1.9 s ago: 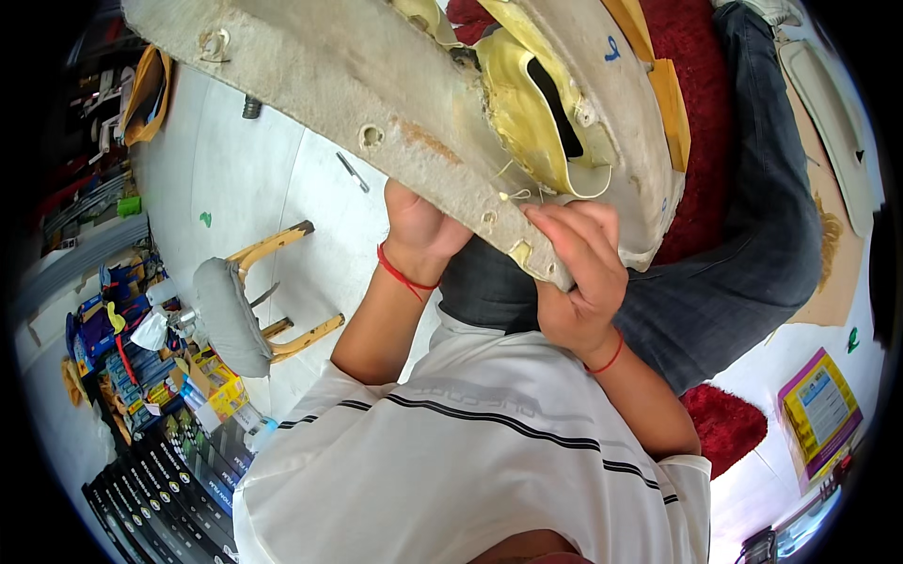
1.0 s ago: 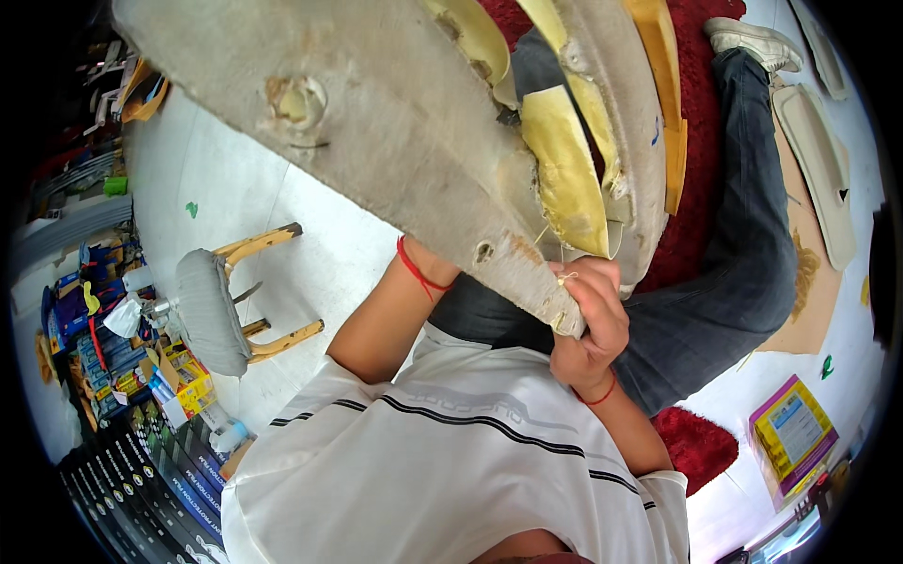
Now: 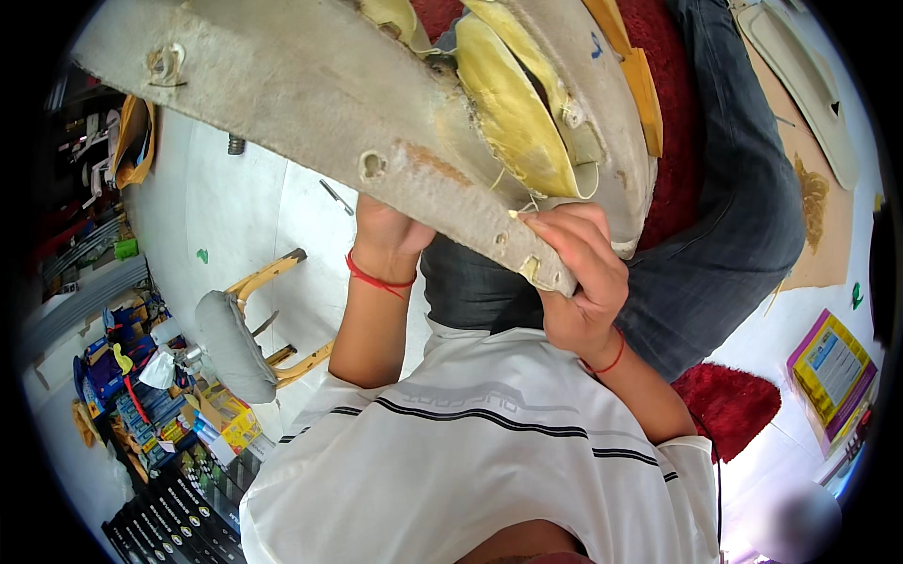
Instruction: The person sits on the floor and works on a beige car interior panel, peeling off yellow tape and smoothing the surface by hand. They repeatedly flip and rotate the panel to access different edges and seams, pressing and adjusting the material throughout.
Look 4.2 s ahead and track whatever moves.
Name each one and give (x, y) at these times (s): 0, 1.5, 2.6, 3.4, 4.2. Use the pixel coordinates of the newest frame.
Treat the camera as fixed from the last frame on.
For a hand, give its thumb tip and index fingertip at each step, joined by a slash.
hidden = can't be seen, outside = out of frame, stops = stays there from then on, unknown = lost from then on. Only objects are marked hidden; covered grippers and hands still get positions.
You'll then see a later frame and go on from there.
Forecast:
beige car interior door panel: (430, 99) (419, 96) (434, 94) (456, 102) (444, 95)
left hand: (357, 159)/(412, 123) (402, 111)/(462, 106) (452, 81)/(517, 81) (367, 62)/(451, 22) (403, 67)/(525, 34)
right hand: (548, 282)/(527, 224) (585, 197)/(564, 170) (599, 243)/(579, 219) (593, 185)/(591, 172) (556, 214)/(537, 179)

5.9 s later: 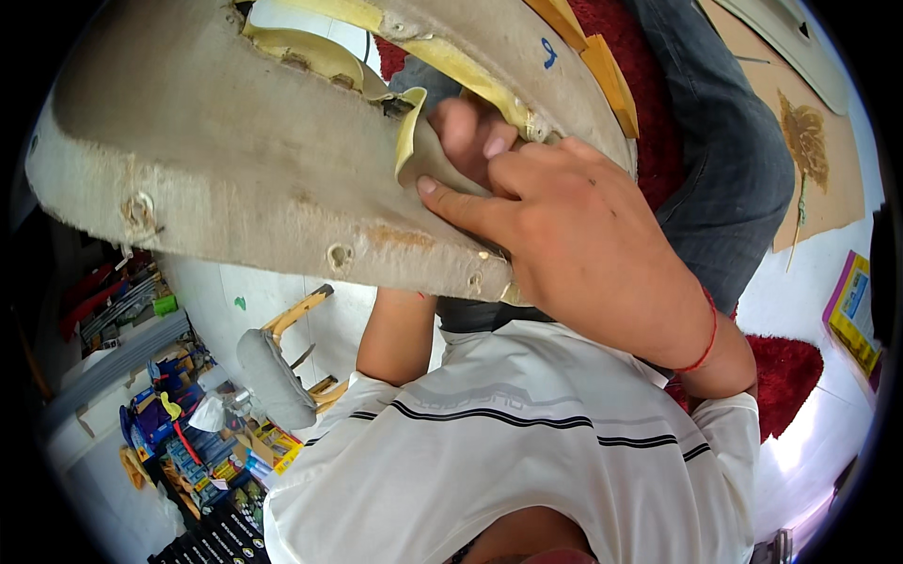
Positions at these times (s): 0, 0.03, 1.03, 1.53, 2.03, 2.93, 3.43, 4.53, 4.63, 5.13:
beige car interior door panel: (374, 134) (373, 131) (387, 173) (387, 179) (464, 165) (451, 160) (433, 165) (375, 197) (375, 199) (383, 209)
left hand: (395, 142)/(426, 165) (393, 141)/(423, 163) (427, 184)/(425, 205) (399, 180)/(398, 205) (349, 121)/(350, 144) (350, 117)/(350, 138) (362, 125)/(360, 146) (384, 180)/(382, 203) (390, 183)/(385, 205) (392, 193)/(389, 213)
right hand: (506, 228)/(446, 201) (508, 225)/(445, 198) (524, 201)/(476, 179) (568, 221)/(523, 196) (557, 120)/(506, 103) (503, 123)/(491, 121) (503, 135)/(494, 131) (521, 199)/(512, 184) (525, 199)/(516, 182) (520, 220)/(520, 220)

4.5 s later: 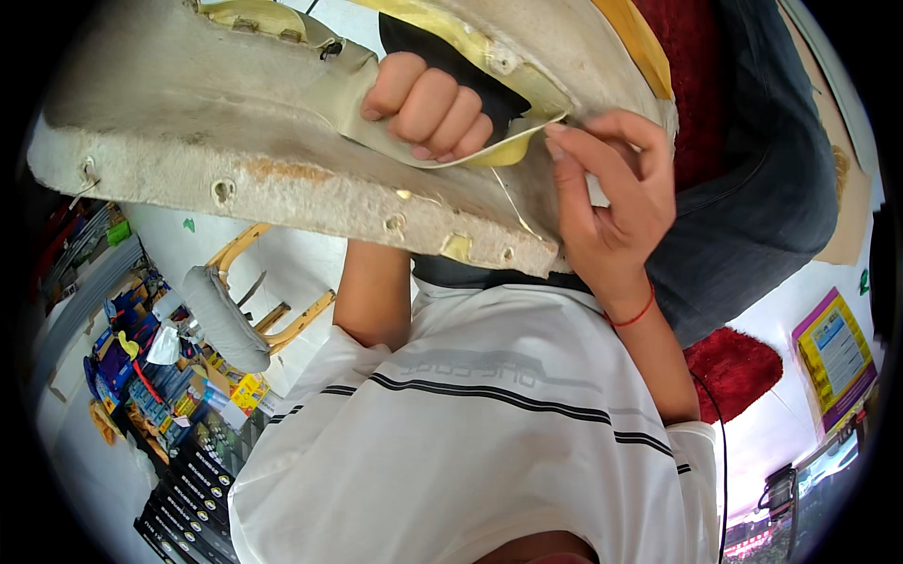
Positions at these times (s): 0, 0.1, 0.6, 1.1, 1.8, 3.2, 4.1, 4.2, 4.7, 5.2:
beige car interior door panel: (353, 113) (353, 116) (364, 132) (366, 135) (383, 178) (415, 132) (488, 106) (496, 108) (487, 113) (450, 104)
left hand: (372, 88)/(363, 123) (382, 96)/(369, 128) (384, 111)/(374, 141) (391, 108)/(375, 135) (431, 204)/(436, 206) (355, 51)/(343, 84) (340, 61)/(434, 55) (335, 62)/(434, 57) (464, 74)/(461, 101) (453, 89)/(468, 122)
right hand: (560, 145)/(559, 125) (567, 148)/(564, 124) (553, 173)/(552, 171) (552, 172)/(544, 170) (598, 155)/(600, 229) (570, 153)/(559, 130) (566, 81)/(542, 80) (565, 77)/(540, 76) (589, 136)/(569, 127) (555, 165)/(567, 165)

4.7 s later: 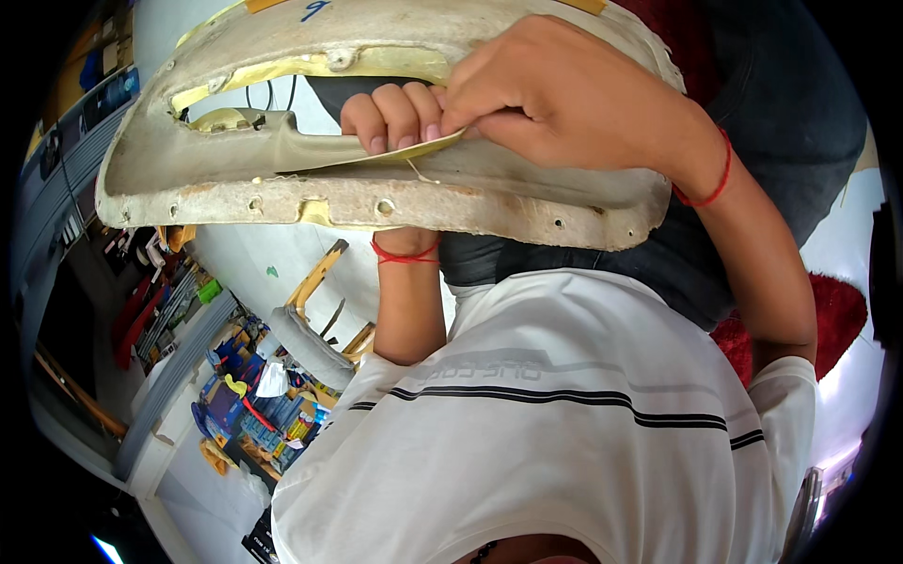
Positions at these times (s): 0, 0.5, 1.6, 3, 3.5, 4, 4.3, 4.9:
beige car interior door panel: (388, 155) (367, 156) (383, 161) (381, 160) outside hidden hidden hidden
left hand: (352, 137)/(377, 148) (350, 152)/(390, 162) (449, 166)/(452, 128) (365, 161)/(416, 168) (164, 40)/outside unknown
right hand: (495, 127)/(475, 127) (494, 162)/(503, 158) (504, 174)/(489, 168) (522, 160)/(536, 149) outside unknown

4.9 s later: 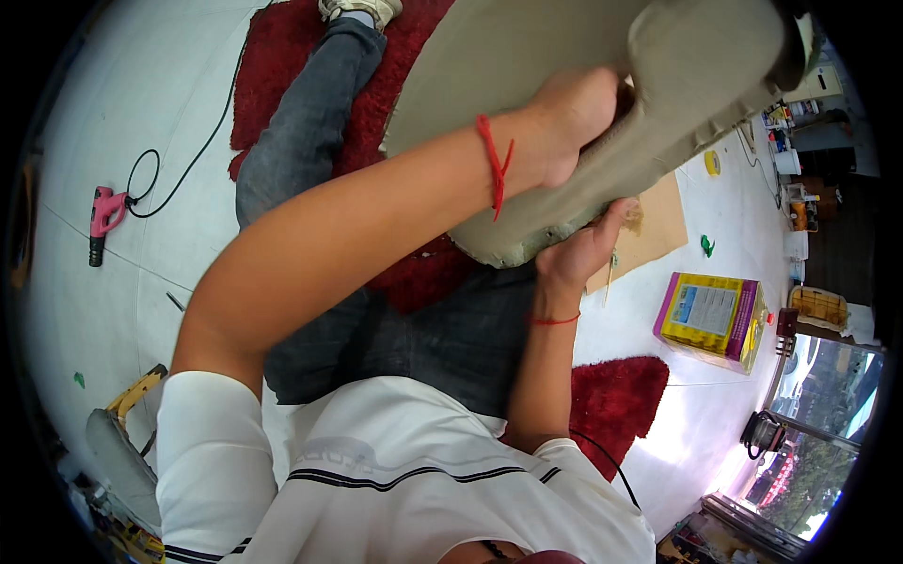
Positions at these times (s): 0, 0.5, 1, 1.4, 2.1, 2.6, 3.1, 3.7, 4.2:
beige car interior door panel: (600, 78) (577, 86) (550, 103) (539, 104) (543, 125) (527, 118) (512, 104) (491, 89) (474, 108)
left hand: (635, 87)/(656, 115) (595, 71)/(620, 103) (606, 158)/(585, 142) (576, 231)/(539, 176) (568, 264)/(549, 216) (484, 257)/(487, 180) (555, 209)/(525, 153) (541, 117)/(511, 136) (431, 67)/(445, 116)
right hand: (631, 201)/(608, 158) (608, 198)/(576, 161) (584, 209)/(554, 176) (593, 208)/(567, 171) (597, 217)/(571, 180) (623, 211)/(599, 178) (605, 187)/(555, 158) (558, 193)/(517, 169) (535, 189)/(474, 194)

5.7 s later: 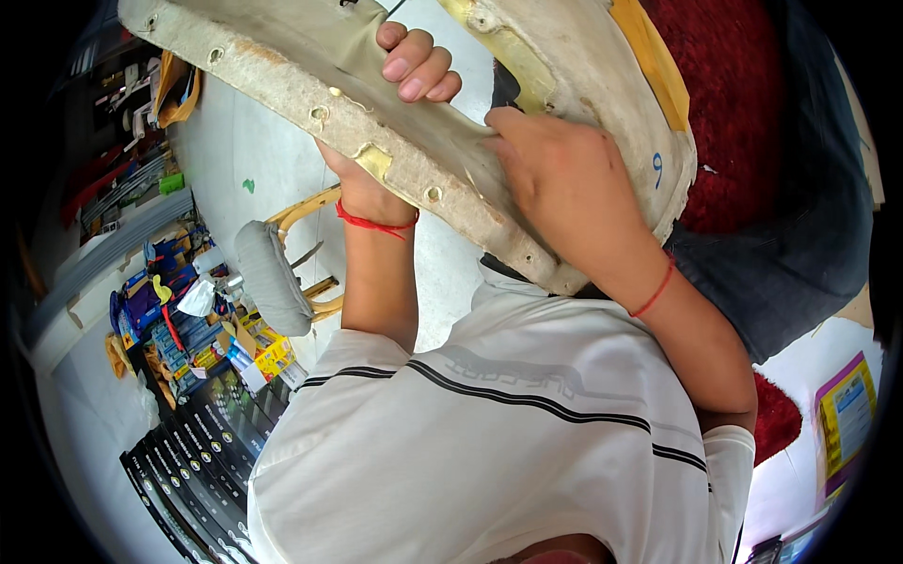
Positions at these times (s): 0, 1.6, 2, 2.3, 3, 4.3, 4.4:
beige car interior door panel: (444, 127) (491, 130) (494, 133) (499, 140) (510, 131) (512, 123) (523, 125)
left hand: (301, 67)/(377, 39) (480, 130)/(483, 99) (495, 132)/(485, 100) (509, 147)/(504, 115) (526, 152)/(527, 115) (532, 138)/(516, 100) (539, 144)/(525, 105)
right hand: (497, 149)/(504, 136) (519, 173)/(524, 153) (510, 154)/(519, 147) (529, 182)/(530, 166) (548, 198)/(529, 153) (542, 134)/(548, 129) (545, 140)/(557, 130)

